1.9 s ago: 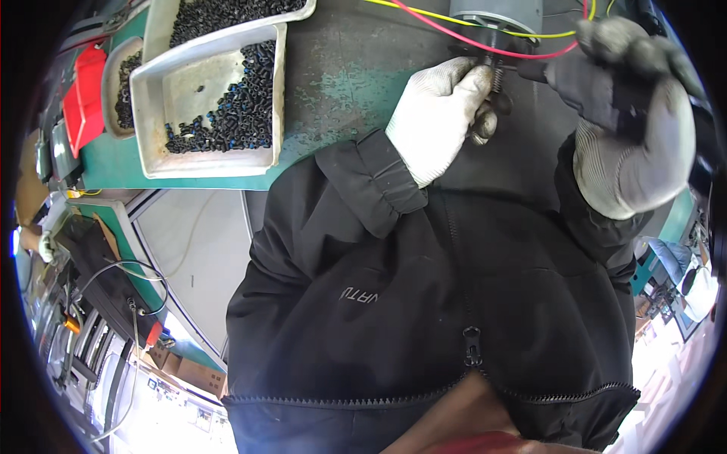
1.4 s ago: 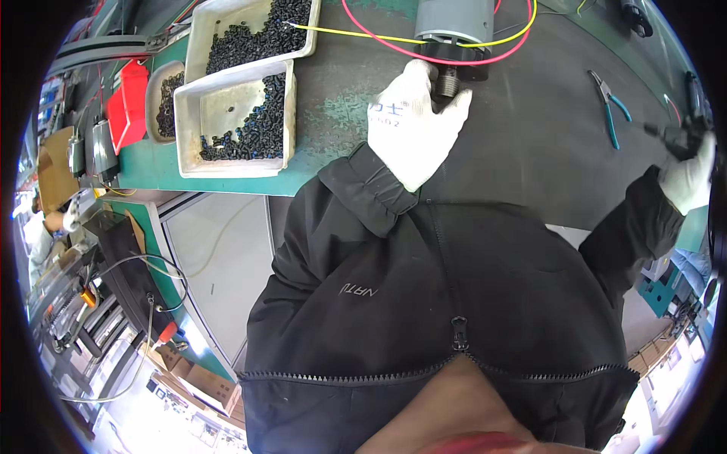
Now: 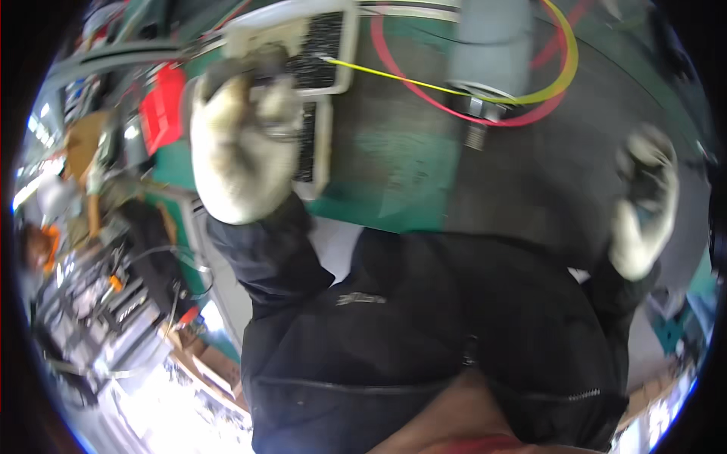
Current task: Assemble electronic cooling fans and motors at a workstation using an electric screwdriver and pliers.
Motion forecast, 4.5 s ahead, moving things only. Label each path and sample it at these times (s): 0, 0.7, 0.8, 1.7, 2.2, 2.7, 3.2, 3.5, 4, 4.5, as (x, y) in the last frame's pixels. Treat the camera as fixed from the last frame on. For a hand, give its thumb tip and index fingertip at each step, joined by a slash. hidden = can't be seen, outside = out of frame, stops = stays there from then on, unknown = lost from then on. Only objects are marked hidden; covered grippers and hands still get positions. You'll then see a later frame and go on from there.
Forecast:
blue-handled pliers: (647, 187) (605, 92) (617, 98) (596, 68) (582, 23) (680, 234) (685, 189) (639, 139) (643, 153) (643, 153)
grey motor with fan and wires: (491, 48) (491, 48) (491, 48) (491, 48) (503, 36) (570, 160) (572, 208) (575, 244) (599, 60) outside
small retaining ring: hidden (497, 7) outside (516, 6) hidden hidden hidden hidden hidden hidden
left hand: (227, 79)/(247, 53) (445, 6)/outside (441, 4)/outside outside outside (573, 264)/(629, 61) (553, 293)/(601, 216) (547, 326)/(584, 241) (537, 123)/(517, 85) (542, 176)/(535, 163)
right hand: (649, 196)/(656, 152) (623, 121)/(620, 33) (625, 118)/(632, 33) (609, 95)/(616, 21) (572, 35)/(556, 13) (669, 243)/(666, 172) (692, 173)/(686, 101) (633, 148)/(647, 130) (601, 77)/(582, 57) outside

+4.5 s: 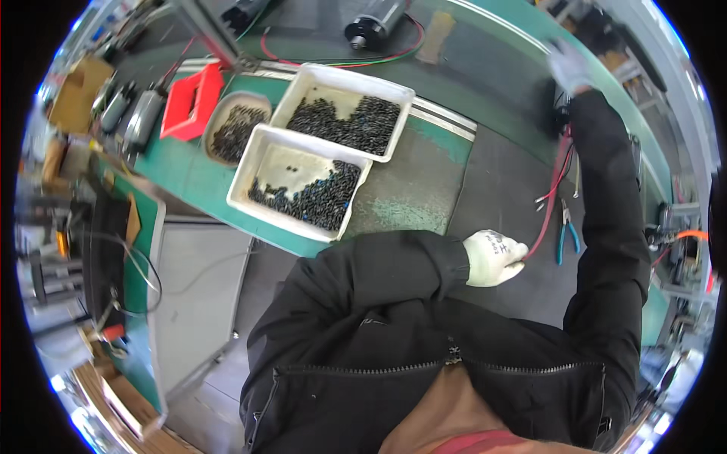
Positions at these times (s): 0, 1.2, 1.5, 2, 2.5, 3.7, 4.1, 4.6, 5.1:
black electric screwdriver: (659, 237) (659, 237) (659, 237) (659, 237) (673, 274) (628, 285) (601, 280) (591, 259) (591, 250)
grey motor with fan and wires: (561, 104) (641, 169) (641, 169) (641, 169) (641, 169) hidden hidden hidden hidden
grey motor with fan and wires: (377, 17) (553, 132) (529, 158) (527, 161) (527, 161) (527, 161) (527, 161) (522, 185) (528, 188)
left hand: (519, 268)/(516, 258) (566, 327)/(559, 307) (496, 315)/(496, 300) (375, 85)/(369, 77) (358, 83)/(353, 72) (545, 242)/(552, 229) (534, 255)/(528, 252) (503, 216)/(515, 231) (512, 231)/(509, 225)
right hand: (544, 44)/(544, 40) (559, 200)/(574, 208) (493, 229)/(501, 238) (671, 300)/(676, 309) (657, 265)/(664, 250) (656, 319)/(665, 274) (646, 310)/(649, 266) (634, 279)/(629, 230) (614, 260)/(646, 226)

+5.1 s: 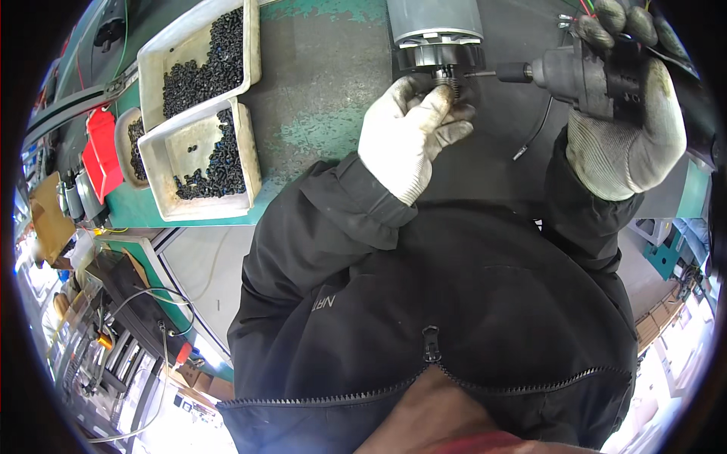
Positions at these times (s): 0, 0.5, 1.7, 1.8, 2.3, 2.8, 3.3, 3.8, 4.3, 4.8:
black electric screwdriver: (602, 82) (527, 91) (633, 116) (628, 124) (649, 155) (626, 146) (623, 110) (583, 98) (582, 88) (683, 114)
grey motor with fan and wires: (435, 18) (444, 22) (442, 19) (442, 19) (442, 19) (442, 19) (453, 31) (450, 35) (442, 26) outside
left hand: (445, 89)/(442, 80) (456, 91)/(448, 76) (171, 152)/(162, 141) (180, 150)/(176, 128) (481, 122)/(479, 97) (483, 116)/(484, 109) (437, 80)/(460, 77) (438, 94)/(462, 94) (443, 91)/(454, 94) (444, 154)/(425, 131)

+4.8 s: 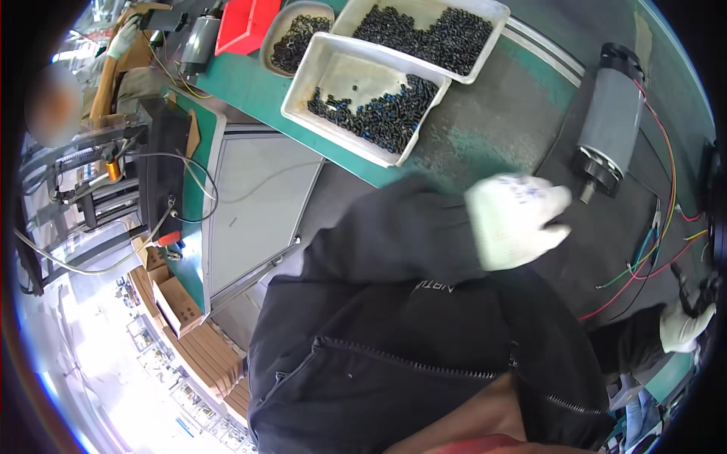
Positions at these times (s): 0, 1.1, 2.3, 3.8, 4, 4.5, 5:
blue-handled pliers: (652, 233) (652, 233) (672, 311) (670, 287) (669, 287) (670, 285) (673, 277)
left hand: (559, 228)/(555, 205) (284, 23)/(277, 21) (305, 23)/(298, 15) (278, 25)/(279, 17) (282, 25)/(286, 13) (276, 22)/(280, 19) (513, 88)/(511, 59)

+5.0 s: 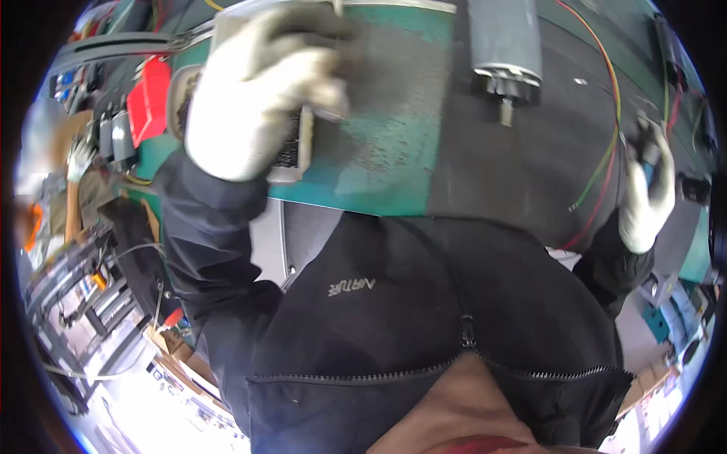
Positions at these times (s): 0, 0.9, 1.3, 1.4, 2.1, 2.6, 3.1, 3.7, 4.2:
blue-handled pliers: (647, 153) (596, 134) (611, 103) (606, 103) (599, 110) (594, 89) outside (682, 169) (666, 184)
grey motor with fan and wires: (504, 40) (504, 40) (504, 40) (504, 40) (504, 40) (504, 40) (496, 21) (539, 66) (559, 135)
small retaining ring: hidden hidden (536, 86) (532, 91) (527, 104) (524, 83) hidden hidden hidden
left hand: (326, 60)/(332, 30) (556, 100)/(550, 92) (561, 59)/(560, 55) (562, 66)/(559, 60) (550, 79)/(552, 73) (552, 64)/(552, 64) outside (589, 183)/outside (565, 214)/(620, 109)
right hand: (634, 161)/(645, 121) (619, 133)/(589, 70) (619, 108)/(599, 43) (615, 107)/(604, 45) (617, 123)/(594, 49) (609, 99)/(589, 36) outside (664, 157)/(650, 95) (688, 215)/(698, 124)

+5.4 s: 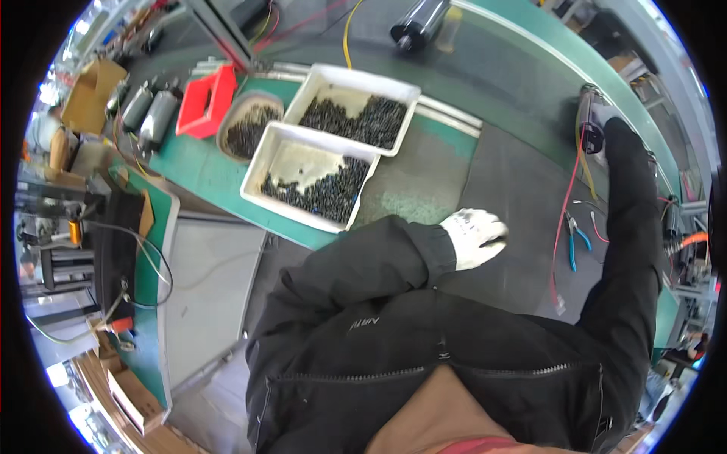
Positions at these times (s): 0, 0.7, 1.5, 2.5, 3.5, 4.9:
black electric screwdriver: (672, 244) (672, 244) (672, 244) (637, 260) (615, 231) (568, 228)
grey motor with fan and wires: (420, 20) (426, 26) (496, 165) (496, 165) (496, 165) (491, 188)
left hand: (500, 246)/(501, 235) (495, 251)/(494, 240) (324, 98)/(315, 89) (303, 91)/(297, 90) (506, 202)/(520, 197) (477, 224)/(493, 232)
right hand: (591, 97)/(600, 93) (399, 53)/(404, 66) (525, 248)/(521, 237) (616, 262)/(632, 227) (646, 246)/(645, 209) (603, 224)/(597, 189)

